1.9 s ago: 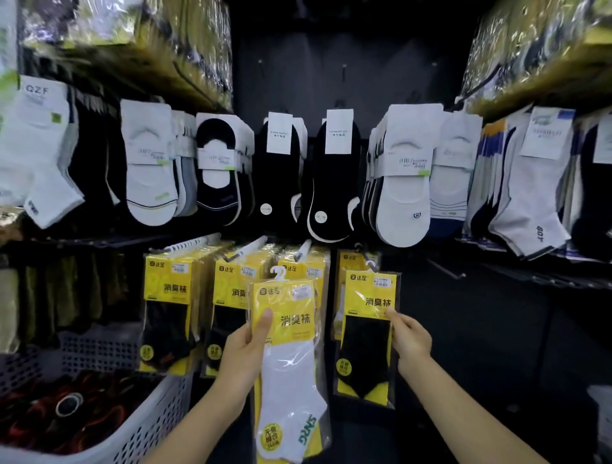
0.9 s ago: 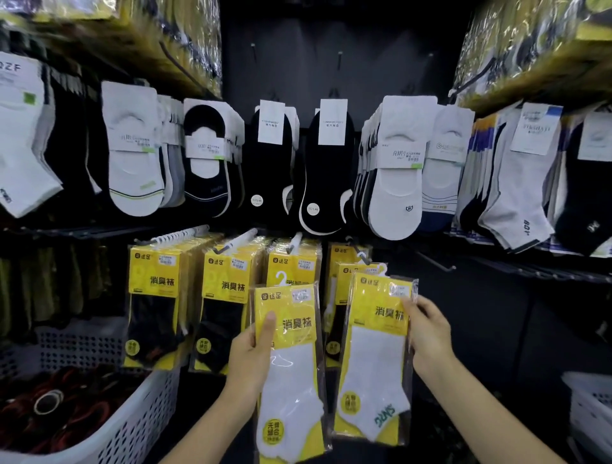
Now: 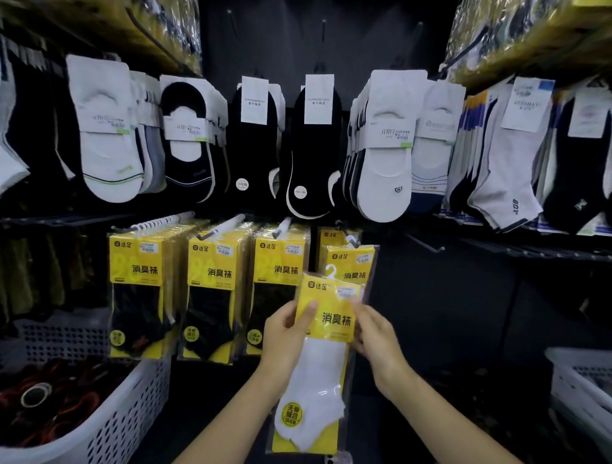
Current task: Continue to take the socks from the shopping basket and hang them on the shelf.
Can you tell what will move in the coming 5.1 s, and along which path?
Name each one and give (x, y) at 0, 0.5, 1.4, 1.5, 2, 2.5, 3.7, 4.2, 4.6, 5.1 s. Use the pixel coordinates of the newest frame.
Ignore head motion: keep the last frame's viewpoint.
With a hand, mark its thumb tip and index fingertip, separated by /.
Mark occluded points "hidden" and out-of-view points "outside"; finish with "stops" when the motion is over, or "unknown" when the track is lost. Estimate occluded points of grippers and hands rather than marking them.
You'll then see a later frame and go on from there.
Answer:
pack of plain white socks: (316, 364) (361, 327) (349, 281) (349, 281) (349, 281) (349, 281) (349, 281) (349, 281) hidden hidden
pack of plain grey socks: hidden hidden hidden hidden outside outside (327, 413) (365, 330) (349, 307) (350, 282)
yellow pack of black socks: hidden hidden hidden hidden hidden hidden outside (262, 343) (266, 346) (299, 363)
left hand: (315, 301)/(323, 305) (352, 300)/(334, 276) (305, 441)/(295, 419) outside outside outside (289, 379)/(298, 376) (242, 299)/(247, 312) (246, 297)/(251, 307) (285, 314)/(286, 310)
right hand: (350, 299)/(336, 306) (378, 267)/(372, 272) (336, 401)/(335, 405) outside outside outside (357, 347)/(356, 344) (378, 279)/(378, 277) (368, 281)/(371, 289) (325, 304)/(320, 302)

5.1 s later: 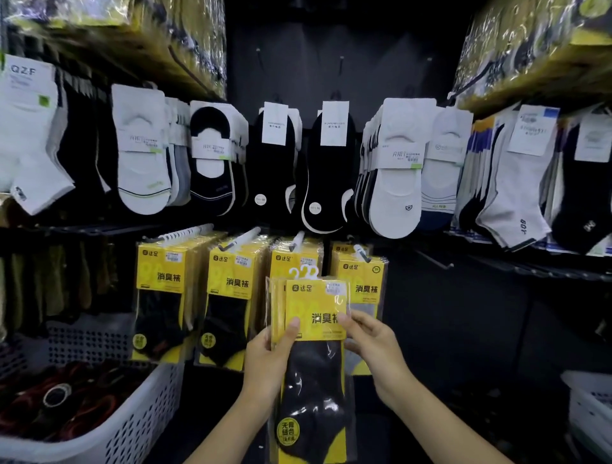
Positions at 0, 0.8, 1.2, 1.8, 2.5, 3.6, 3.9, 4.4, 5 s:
yellow pack of black socks: (314, 368) (376, 337) (355, 310) (355, 310) (355, 310) hidden hidden hidden hidden
pack of black socks with red logo: hidden (286, 365) (285, 375) (283, 446) (283, 447) (366, 328) (360, 309) (360, 309) hidden
pack of grey socks with dark logo: hidden hidden (259, 307) (274, 362) (268, 357) (291, 356) (306, 359) (375, 350) (357, 310)
left hand: (300, 322)/(300, 319) (274, 311)/(274, 307) (279, 327)/(274, 320) (289, 397)/(285, 380) (284, 392)/(283, 375) (280, 307)/(289, 304) (297, 310)/(305, 309) (350, 317)/(351, 307) (348, 311)/(330, 290)
right hand: (337, 315)/(333, 312) (387, 285)/(380, 283) (382, 297)/(395, 298) (326, 346)/(325, 343) (319, 346)/(317, 346) (375, 279)/(374, 277) (388, 297)/(391, 300) (398, 298)/(393, 300) (371, 292)/(370, 301)

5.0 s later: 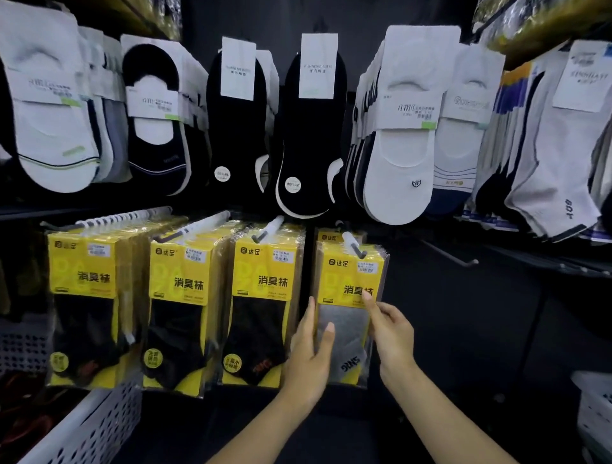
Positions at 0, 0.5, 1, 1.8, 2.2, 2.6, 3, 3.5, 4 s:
pack of grey socks with dark logo: (346, 316) (342, 290) (331, 308) stops
pack of black socks with red logo: hidden hidden hidden outside outside outside outside (385, 369) (351, 318)
yellow pack of grey socks: hidden hidden hidden hidden hidden hidden outside (232, 380) (247, 383)
left hand: (334, 320)/(312, 291) (337, 293)/(315, 274) outside outside outside outside outside (214, 320)/(220, 316) (231, 323)/(240, 323)
right hand: (364, 293)/(362, 303) (358, 282)/(358, 293) outside outside outside outside (318, 458)/(317, 448) (402, 290)/(401, 290) (382, 290)/(387, 298)

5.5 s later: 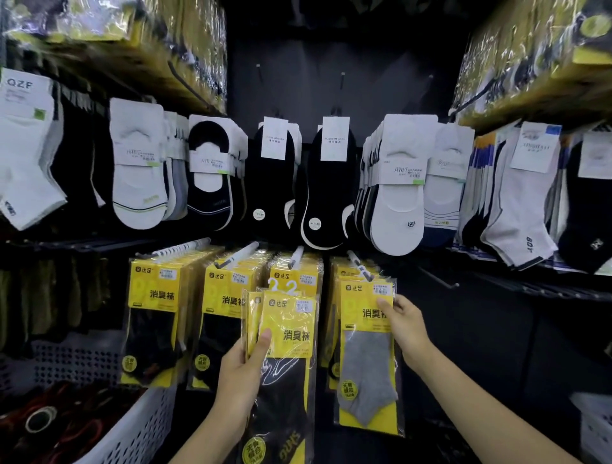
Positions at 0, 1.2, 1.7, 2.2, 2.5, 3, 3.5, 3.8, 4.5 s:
yellow pack of grey socks: (368, 354) (345, 331) hidden hidden hidden hidden hidden hidden hidden
pack of black socks with gold logo: (282, 383) (397, 365) (366, 341) (377, 307) (377, 307) hidden hidden hidden hidden
pack of black socks with gold logo: hidden (286, 378) (286, 379) (343, 390) (373, 366) (360, 329) (360, 324) (355, 319) (355, 319)
left hand: (268, 328)/(271, 325) (275, 326)/(281, 325) (274, 326)/(278, 321) (334, 337)/(340, 332) (348, 337)/(345, 324) (344, 315)/(331, 303) (343, 333)/(327, 318) (313, 463)/(304, 435) outside
right hand: (378, 298)/(375, 298) (404, 304)/(400, 302) (381, 298)/(386, 301) (364, 329)/(355, 329) (395, 315)/(390, 316) (371, 295)/(369, 306) (372, 316)/(375, 320) (354, 453)/(354, 451) outside

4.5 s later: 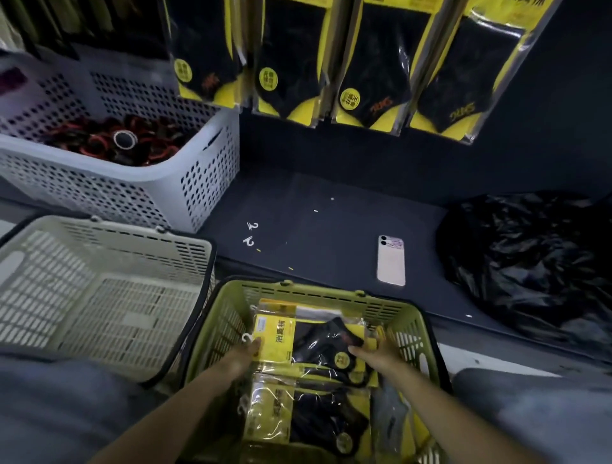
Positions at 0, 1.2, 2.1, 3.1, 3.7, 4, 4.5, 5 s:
pack of black socks with red logo: (311, 346) (327, 214) hidden hidden hidden hidden hidden hidden
yellow pack of black socks: hidden hidden (380, 134) (419, 104) (447, 116) (503, 112) (495, 65) outside
yellow pack of black socks: hidden hidden hidden hidden outside (373, 90) (397, 94) (455, 112)
yellow pack of black socks: hidden hidden hidden hidden hidden hidden (344, 23) (389, 64)
left hand: (260, 336)/(257, 348) (300, 198)/(291, 204) (369, 40)/(367, 72) (406, 5)/(397, 51) outside/(429, 30) outside/(366, 34) (392, 6)/(387, 28) (471, 49)/(442, 60)
right hand: (346, 347)/(365, 343) (353, 263)/(349, 255) (572, 75)/(554, 77) (537, 34)/(525, 40) (503, 14)/(494, 8) (608, 4)/(593, 0) outside outside

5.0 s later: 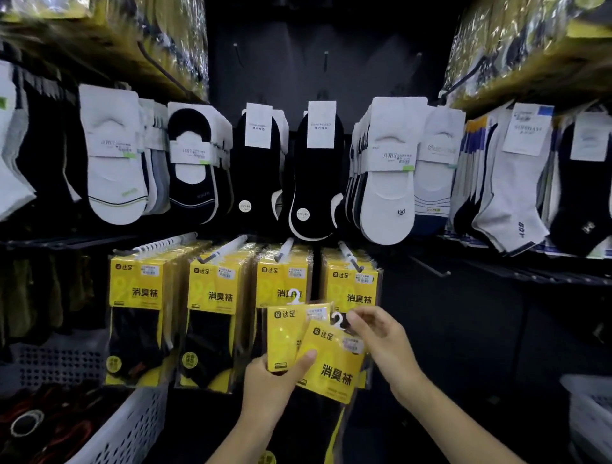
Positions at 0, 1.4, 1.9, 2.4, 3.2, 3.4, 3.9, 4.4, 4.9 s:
yellow pack of black socks: (320, 392) (381, 361) (352, 329) (349, 283) hidden hidden hidden hidden hidden
yellow pack of black socks: (284, 337) (277, 375) (290, 368) (360, 375) (352, 324) stops
left hand: (315, 352)/(305, 353) (263, 322)/(268, 327) (281, 320)/(287, 328) (347, 324)/(347, 318) (341, 325)/(321, 301) (321, 381)/(310, 355) outside outside outside
right hand: (347, 316)/(345, 313) (390, 296)/(387, 293) (370, 296)/(383, 300) (380, 314)/(372, 310) (371, 315)/(379, 321) (370, 379)/(378, 380) outside outside outside

